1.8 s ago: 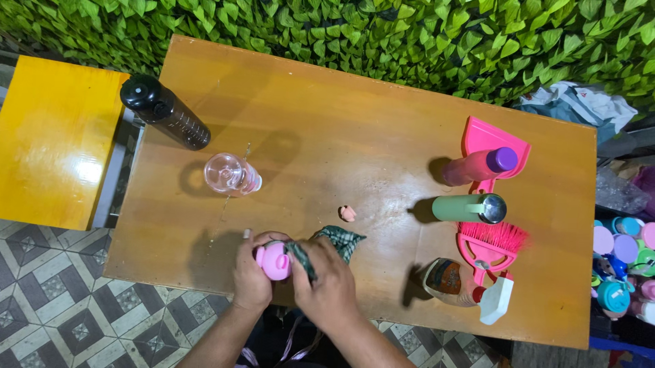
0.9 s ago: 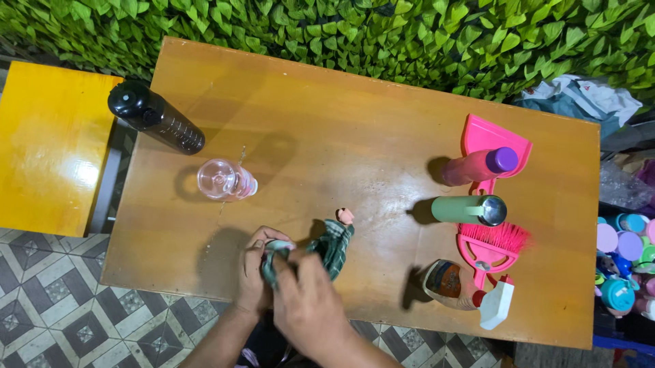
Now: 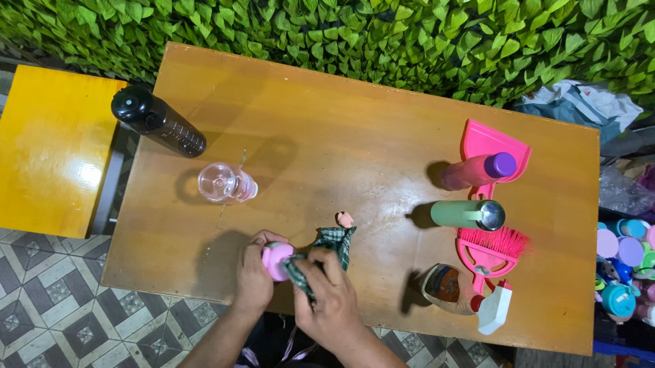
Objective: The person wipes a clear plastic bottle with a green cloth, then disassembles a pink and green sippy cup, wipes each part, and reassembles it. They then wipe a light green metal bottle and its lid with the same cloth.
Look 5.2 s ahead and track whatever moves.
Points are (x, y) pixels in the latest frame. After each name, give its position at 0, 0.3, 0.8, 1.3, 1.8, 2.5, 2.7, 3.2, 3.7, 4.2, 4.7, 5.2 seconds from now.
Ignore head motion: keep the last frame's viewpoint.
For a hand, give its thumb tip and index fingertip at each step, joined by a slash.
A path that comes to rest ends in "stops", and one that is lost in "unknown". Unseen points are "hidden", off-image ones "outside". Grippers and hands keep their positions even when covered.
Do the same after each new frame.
pink and mint sippy lid with straw: (277, 261) (281, 268) (264, 256) (287, 241) (294, 216) (287, 221) stops
green checked cloth: (323, 255) (316, 247) (316, 265) (327, 252) (335, 250) (347, 243) (340, 256) (336, 252) (331, 254) (329, 247) (341, 245) (335, 242)
small pink figurine lid topper: (345, 219) (345, 219) (345, 219) (345, 219) (347, 216) (338, 245) (300, 267) (290, 263) (294, 245) (294, 239) stops
left hand: (272, 248)/(278, 242) (277, 250)/(279, 240) (253, 238)/(273, 242) (286, 233)/(281, 226) (305, 222)/(280, 203) (288, 252)/(273, 227) (304, 273)/(311, 260) (279, 273)/(295, 260) (289, 254)/(297, 235) (287, 248)/(291, 238) (276, 244)/(284, 234) (288, 253)/(292, 240)
right hand: (300, 284)/(297, 262) (299, 272)/(295, 247) (301, 288)/(301, 270) (288, 261)/(297, 250) (342, 223)/(355, 216) (329, 265)/(342, 238) (299, 295)/(312, 260) (310, 293)/(307, 269) (308, 266)/(310, 244) (310, 262)/(307, 238) (312, 265)/(311, 243) (313, 264)/(312, 243)

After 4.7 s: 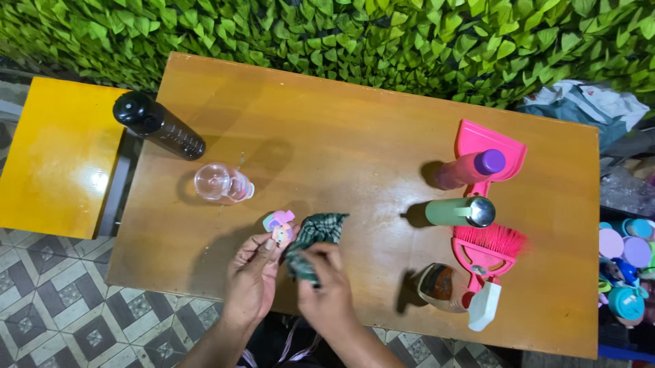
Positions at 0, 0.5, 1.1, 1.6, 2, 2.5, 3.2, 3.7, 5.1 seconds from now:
pink and mint sippy lid with straw: (277, 220) (277, 220) (277, 220) (277, 220) (277, 220) (280, 229) (285, 247) (287, 254) (312, 240)
green checked cloth: (311, 241) (308, 241) (319, 243) (330, 251) (361, 250) stops
small pink figurine lid topper: (283, 235) (287, 239) (286, 243) (289, 245) (297, 242) (316, 221) (307, 229) (307, 239) (331, 233)
left hand: (269, 247)/(277, 237) (282, 256)/(286, 244) (278, 252)/(281, 242) (287, 249)/(290, 243) (294, 249)/(295, 240) (289, 248)/(269, 216) (296, 269)/(280, 231) (296, 275)/(280, 238) (299, 270)/(281, 223)
right hand: (303, 267)/(301, 245) (304, 266)/(303, 246) (312, 257)/(311, 247) (347, 239)/(362, 226) (298, 246)/(298, 234) (316, 225)/(315, 215) (308, 236)/(305, 224) (310, 243)/(308, 235) (315, 242)/(314, 232)

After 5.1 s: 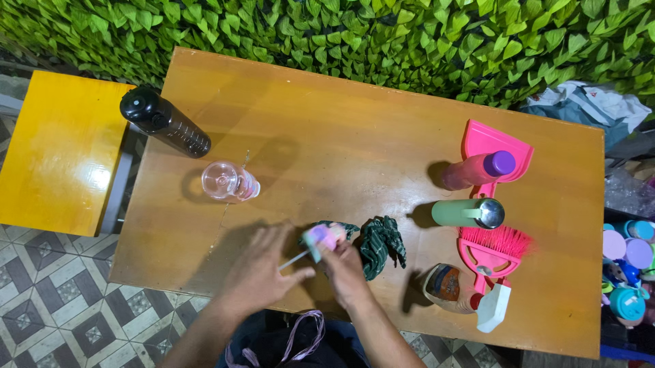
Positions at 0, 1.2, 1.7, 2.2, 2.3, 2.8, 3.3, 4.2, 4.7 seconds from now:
pink and mint sippy lid with straw: (319, 240) (339, 223) (297, 229) (291, 232) (291, 232) (291, 233) (286, 237) (285, 242) (284, 246)
small pink figurine lid topper: (337, 233) (357, 224) (316, 225) (311, 230) (311, 230) (312, 231) (308, 234) (304, 242) (305, 245)
clear sippy bottle with cartoon print: (230, 182) (254, 234) (252, 236) (247, 235) (245, 235) (248, 233) (241, 241) stops
left hand: (304, 269)/(286, 222) (231, 242)/(233, 226) (225, 245)/(229, 227) (225, 243)/(224, 223) (224, 244)/(226, 224) (222, 241)/(225, 225) (216, 247)/(227, 228) (209, 251)/(224, 226) (204, 250)/(228, 225)
right hand: (321, 242)/(318, 231) (341, 221)/(340, 219) (291, 230)/(301, 221) (285, 237)/(301, 221) (285, 239)/(301, 222) (285, 241)/(297, 221) (290, 235)/(295, 222) (302, 228)/(306, 213) (281, 249)/(298, 209)

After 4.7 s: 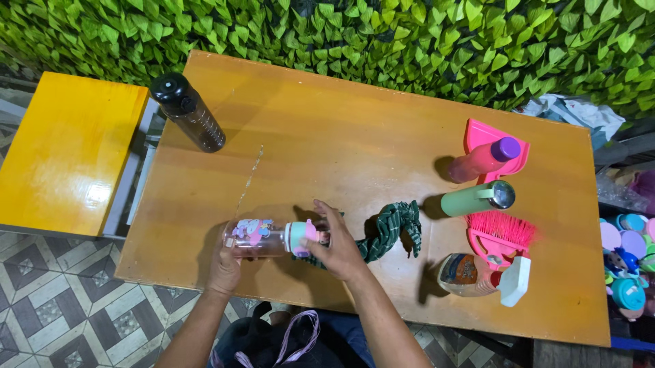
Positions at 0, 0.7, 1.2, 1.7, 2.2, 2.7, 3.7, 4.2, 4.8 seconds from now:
pink and mint sippy lid with straw: (302, 237) (300, 239) (293, 233) (301, 245) (293, 250) (296, 251) (302, 219) (291, 201) (276, 190)
green checked cloth: (380, 236) (380, 236) (380, 236) (380, 236) (380, 236) (380, 236) (380, 236) (380, 236) (338, 238)
small pink figurine lid topper: (322, 237) (319, 234) (316, 231) hidden hidden hidden (320, 207) (302, 184) (284, 175)
clear sippy bottle with cartoon print: (255, 236) (255, 238) (250, 235) (259, 240) (252, 244) (256, 245) (265, 247) (268, 239) (258, 230)
left hand: (221, 243)/(240, 222) (224, 238)/(241, 221) (218, 237)/(245, 221) (230, 242)/(245, 222) (226, 233)/(249, 233) (229, 233)/(249, 251) (242, 248)/(257, 231) (254, 247)/(263, 232) (231, 232)/(259, 234)
right hand: (302, 238)/(317, 200) (306, 238)/(325, 202) (297, 257)/(321, 207) (302, 233)/(308, 229) (295, 268)/(301, 223) (293, 271)/(300, 229) (299, 236)/(314, 194) (336, 221)/(349, 200) (330, 260)/(334, 235)

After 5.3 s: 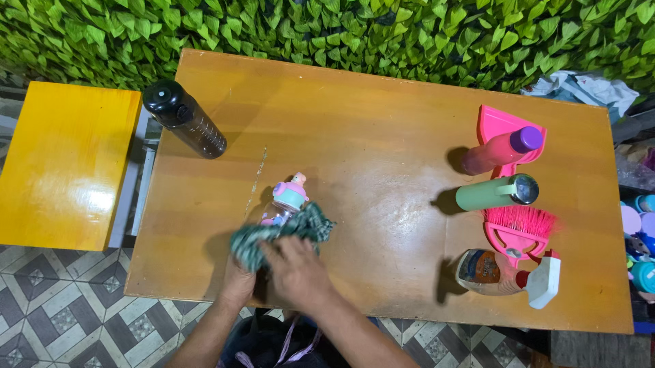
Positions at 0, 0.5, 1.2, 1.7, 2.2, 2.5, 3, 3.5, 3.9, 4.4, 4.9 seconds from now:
pink and mint sippy lid with straw: (290, 195) (298, 196) (308, 198) (313, 208) (308, 208) (309, 207) (305, 198) stops
green checked cloth: (280, 233) (316, 195) (315, 206) (312, 226) (306, 223) (293, 230) (302, 207) (305, 205) (300, 207) (299, 214) (276, 234)
small pink figurine lid topper: (299, 180) (302, 182) (318, 190) (323, 195) (320, 198) (321, 198) (314, 189) stops
clear sippy bottle with cartoon print: (274, 219) (271, 238) (278, 247) (277, 254) (270, 247) (279, 228) (267, 233) (270, 233) (269, 237) (265, 238) (273, 222)
left hand: (254, 245)/(271, 248) (251, 239)/(271, 248) (280, 255)/(274, 242) (290, 265)/(273, 239) (244, 236)/(267, 250) (250, 240)/(252, 239) (252, 243)/(251, 236) (248, 238)/(256, 260) (246, 239)/(255, 255) (266, 265)/(249, 229) (269, 259)/(253, 227)
right hand: (280, 261)/(263, 240) (308, 218)/(302, 196) (291, 239)/(292, 215) (301, 250)/(289, 231) (296, 249)/(292, 224) (284, 252)/(278, 228) (293, 234)/(292, 213) (297, 226)/(297, 205) (289, 230)/(289, 209) (271, 246)/(270, 222) (267, 257)/(257, 236)

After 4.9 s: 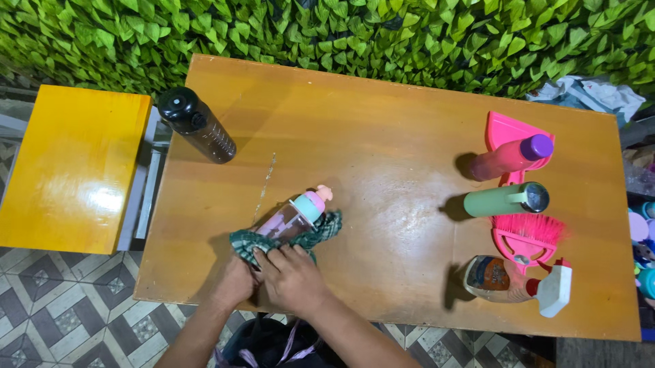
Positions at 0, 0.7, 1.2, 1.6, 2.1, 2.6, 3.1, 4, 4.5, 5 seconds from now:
pink and mint sippy lid with straw: (310, 205) (306, 198) (301, 203) (308, 206) (306, 200) (302, 203) (299, 199) (299, 200) (300, 191) (298, 194)
green checked cloth: (285, 241) (315, 211) (285, 239) (292, 232) (307, 213) (286, 234) (291, 221) (295, 217) (303, 209) (296, 210)
small pink figurine lid topper: (324, 192) (317, 190) (315, 190) (323, 194) (318, 190) (315, 190) (312, 186) stops
clear sippy bottle with cartoon print: (279, 228) (270, 234) (273, 226) (276, 230) (270, 237) (275, 230) (262, 238) stops
left hand: (276, 265)/(260, 233) (272, 260)/(253, 229) (270, 262)/(260, 234) (272, 261)/(258, 237) (275, 268)/(249, 231) (267, 257)/(248, 231) (266, 266)/(250, 230) (270, 262)/(235, 225) (268, 259)/(243, 229) (267, 256)/(245, 231)
right hand: (274, 264)/(265, 243) (315, 233)/(309, 207) (281, 262)/(270, 239) (290, 251)/(282, 225) (294, 237)/(290, 216) (276, 260)/(267, 235) (273, 248)/(271, 226) (290, 239)/(285, 217) (299, 232)/(295, 209) (295, 230)/(291, 209)

